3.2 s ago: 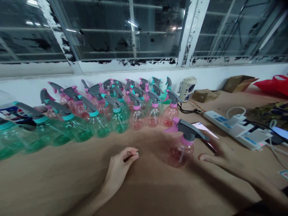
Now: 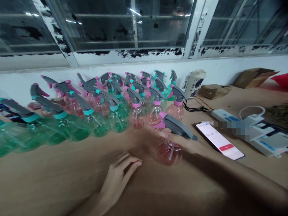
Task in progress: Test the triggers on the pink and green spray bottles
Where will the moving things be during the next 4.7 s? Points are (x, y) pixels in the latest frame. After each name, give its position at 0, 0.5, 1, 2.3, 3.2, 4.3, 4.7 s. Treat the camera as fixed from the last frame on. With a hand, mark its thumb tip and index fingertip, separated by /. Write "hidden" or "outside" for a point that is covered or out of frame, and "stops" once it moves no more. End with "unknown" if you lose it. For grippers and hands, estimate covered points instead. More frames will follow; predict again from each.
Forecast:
pink spray bottle: (171, 142) (171, 142) (171, 143) (173, 148) stops
left hand: (138, 162)/(141, 166) (137, 160)/(141, 155) (140, 166)/(145, 155) stops
right hand: (159, 135)/(160, 137) (160, 136)/(170, 136) (161, 135)/(160, 135) (161, 138)/(167, 139) (163, 139)/(169, 141) (162, 142)/(162, 138) (162, 141)/(160, 137)

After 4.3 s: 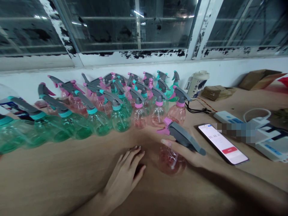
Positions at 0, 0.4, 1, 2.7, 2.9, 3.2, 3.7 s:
pink spray bottle: (175, 149) (175, 149) (176, 150) (176, 157) (177, 158) (179, 158) (197, 145)
right hand: (164, 141)/(164, 138) (164, 141)/(162, 137) (165, 142)/(161, 136) (173, 154)/(166, 135) (174, 153)/(168, 140) (179, 161)/(175, 144) (198, 145)/(195, 134)

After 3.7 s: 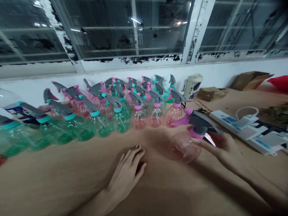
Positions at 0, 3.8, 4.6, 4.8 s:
pink spray bottle: (190, 139) (192, 109) stops
right hand: (193, 141)/(191, 132) (166, 187)/(160, 158) (172, 146)/(169, 137) (164, 134)/(164, 133)

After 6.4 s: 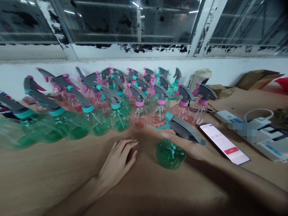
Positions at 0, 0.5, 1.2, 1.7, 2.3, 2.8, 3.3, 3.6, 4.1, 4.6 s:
right hand: (164, 133)/(165, 132) (164, 133)/(164, 134) (165, 133)/(157, 131) (167, 132)/(164, 134) (165, 135)/(163, 133) (166, 135)/(163, 132) (166, 136)/(165, 138) (165, 139)/(161, 128) (167, 136)/(167, 140) (165, 140)/(161, 135)

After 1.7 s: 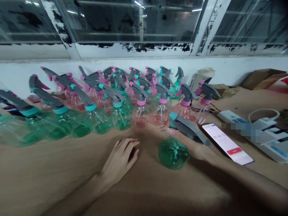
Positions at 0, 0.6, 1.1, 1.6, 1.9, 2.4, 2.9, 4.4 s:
green spray bottle: (176, 144) (176, 144) (176, 144) (176, 146) (175, 146) (175, 147) (175, 148) (155, 166)
left hand: (135, 150)/(140, 145) (135, 150)/(139, 145) (135, 150)/(139, 143) (136, 149)/(138, 140) (136, 149)/(138, 139) (136, 149)/(139, 140) (136, 150)/(138, 140) outside/(139, 175)
right hand: (169, 131)/(165, 133) (166, 133)/(164, 132) (167, 133)/(165, 131) (168, 135)/(166, 136) (167, 137)/(162, 127) (169, 135)/(168, 138) (166, 138)/(163, 133) (133, 195)/(136, 156)

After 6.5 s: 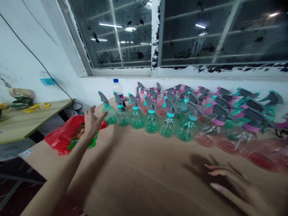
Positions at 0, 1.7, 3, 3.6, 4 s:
green spray bottle: (122, 113) hidden outside outside outside
right hand: (214, 186)/(210, 176) outside/(258, 187) outside/(279, 161) outside/(271, 159) outside/(286, 168)

